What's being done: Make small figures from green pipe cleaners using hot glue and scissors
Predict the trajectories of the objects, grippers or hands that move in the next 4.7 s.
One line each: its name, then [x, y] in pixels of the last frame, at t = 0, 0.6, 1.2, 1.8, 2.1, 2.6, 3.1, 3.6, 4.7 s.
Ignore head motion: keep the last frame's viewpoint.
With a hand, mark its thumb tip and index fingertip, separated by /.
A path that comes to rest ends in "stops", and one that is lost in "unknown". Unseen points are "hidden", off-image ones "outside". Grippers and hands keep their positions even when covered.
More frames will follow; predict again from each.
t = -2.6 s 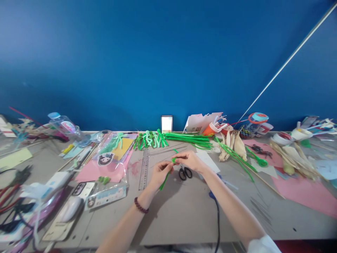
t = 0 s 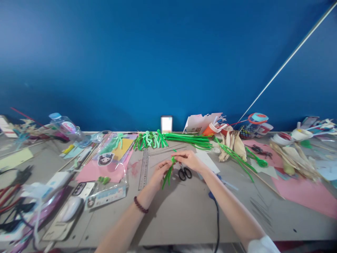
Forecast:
left hand: [173, 164]/[173, 166] [170, 162]/[172, 166] [171, 162]/[173, 166] [171, 161]/[174, 163] [172, 162]/[176, 164] [169, 161]/[171, 159] [170, 161]/[173, 160] [170, 161]/[172, 164] [173, 163]/[176, 167]
right hand: [175, 157]/[171, 155] [173, 158]/[169, 156] [176, 152]/[170, 151] [174, 158]/[170, 153] [174, 158]/[171, 154] [172, 157]/[171, 159] [169, 165]/[168, 168] [202, 175]/[205, 178] [213, 184]/[214, 186]

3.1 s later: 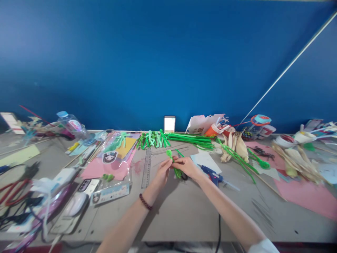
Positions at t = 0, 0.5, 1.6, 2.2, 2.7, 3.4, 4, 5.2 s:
blue hot glue gun: [214, 176] [214, 176] [218, 176] [224, 176] [226, 172] [196, 165] [193, 170] [193, 171]
left hand: [173, 160]/[175, 160] [173, 160]/[174, 163] [175, 162]/[178, 167] [177, 163]/[179, 168] [176, 163]/[178, 167] [170, 159]/[172, 164] stops
right hand: [171, 164]/[170, 167] [204, 174]/[207, 178] [214, 184]/[216, 186] [222, 188]/[226, 187] [218, 180]/[218, 177] [190, 173]/[189, 168] [186, 174]/[186, 178] [188, 172]/[188, 186]

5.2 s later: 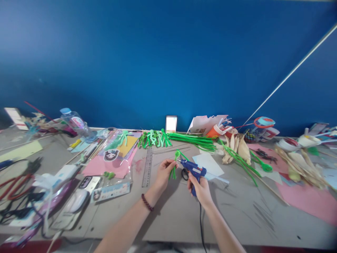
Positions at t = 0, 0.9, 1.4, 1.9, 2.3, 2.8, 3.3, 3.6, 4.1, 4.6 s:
green pipe cleaner figure: [175, 164] [174, 165] [175, 165] [175, 165] [174, 165] [175, 165] [174, 165] [174, 165] [171, 163] [169, 159]
blue hot glue gun: [195, 171] [195, 172] [195, 172] [196, 173] [196, 172] [195, 173] [196, 172] [196, 171] [216, 170] [221, 178]
left hand: [177, 162]/[175, 163] [176, 162]/[175, 163] [176, 162]/[175, 163] [177, 162]/[176, 164] [177, 162]/[176, 164] [176, 162]/[175, 163] [176, 162]/[174, 162] [175, 161]/[174, 162] [172, 159]/[171, 160] [169, 157]/[168, 156]
right hand: [189, 173]/[189, 186] [189, 174]/[189, 189] [189, 173]/[189, 189] [190, 173]/[189, 189] [189, 173]/[189, 189] [189, 175]/[187, 187] [190, 174]/[188, 184] [190, 173]/[187, 180] [217, 168]/[209, 179] [222, 177]/[221, 189]

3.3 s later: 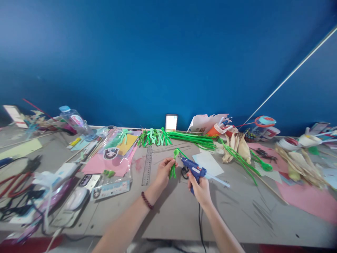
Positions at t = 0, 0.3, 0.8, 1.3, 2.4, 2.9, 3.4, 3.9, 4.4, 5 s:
green pipe cleaner figure: [174, 164] [173, 164] [171, 162] [169, 158] [168, 158] [168, 158] [168, 158] [168, 158] [169, 159] [171, 160]
blue hot glue gun: [195, 171] [196, 170] [216, 169] [220, 177] stops
left hand: [175, 160]/[174, 161] [175, 160]/[174, 161] [172, 158]/[171, 159] [169, 156]/[168, 155] [168, 155]/[168, 156] [169, 156]/[169, 156] [169, 156]/[169, 157] [168, 156]/[168, 156] [171, 157]/[170, 157] [172, 158]/[170, 157]
right hand: [189, 173]/[187, 182] [190, 172]/[187, 178] [216, 167]/[209, 177] [221, 176]/[221, 188] [191, 194]/[185, 189] [196, 207]/[192, 194] [196, 237]/[194, 220] [202, 243]/[195, 243] [198, 218]/[196, 223] [175, 155]/[177, 154]

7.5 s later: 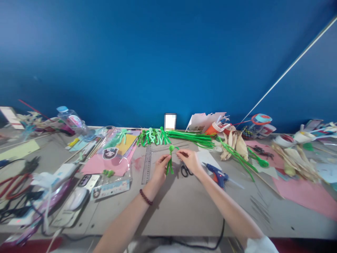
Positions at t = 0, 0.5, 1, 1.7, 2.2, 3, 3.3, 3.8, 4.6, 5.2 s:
green pipe cleaner figure: [171, 160] [173, 161] [185, 161] [185, 164] [183, 163] [182, 164] [184, 166] [184, 167] [184, 167] [182, 165]
left hand: [172, 157]/[170, 157] [174, 158]/[172, 158] [159, 167]/[161, 167] [168, 168]/[169, 164] [165, 166]/[168, 166] unknown
right hand: [177, 153]/[176, 154] [174, 159]/[174, 159] [186, 161]/[186, 161] [186, 164]/[186, 162] [184, 163]/[184, 161] [183, 162]/[183, 163] [185, 166]/[185, 166] [185, 167]/[185, 167] [185, 167]/[185, 167] [182, 165]/[184, 164]

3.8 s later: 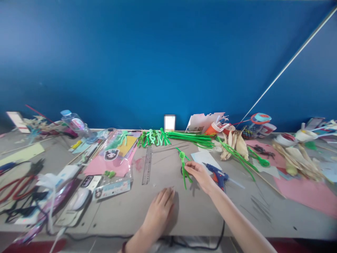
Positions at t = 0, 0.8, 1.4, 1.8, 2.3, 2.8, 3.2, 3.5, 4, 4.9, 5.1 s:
green pipe cleaner figure: [183, 167] [184, 167] [182, 165] [180, 151] stops
left hand: [173, 204]/[175, 192] [172, 237]/[176, 224] [167, 188]/[173, 190] [174, 148]/[174, 150] [170, 145]/[173, 145] [173, 145]/[172, 147] [172, 144]/[172, 146] [173, 144]/[172, 146] [174, 146]/[173, 148] [171, 137]/[175, 145] [173, 140]/[176, 145]
right hand: [184, 166]/[185, 167] [184, 167]/[185, 167] [181, 165]/[183, 164] [179, 149]/[179, 146] [178, 148]/[178, 145] [177, 149]/[178, 145] [178, 149]/[177, 146] [178, 149]/[177, 145] [177, 148]/[178, 146] [178, 149]/[178, 145] [178, 148]/[179, 143]

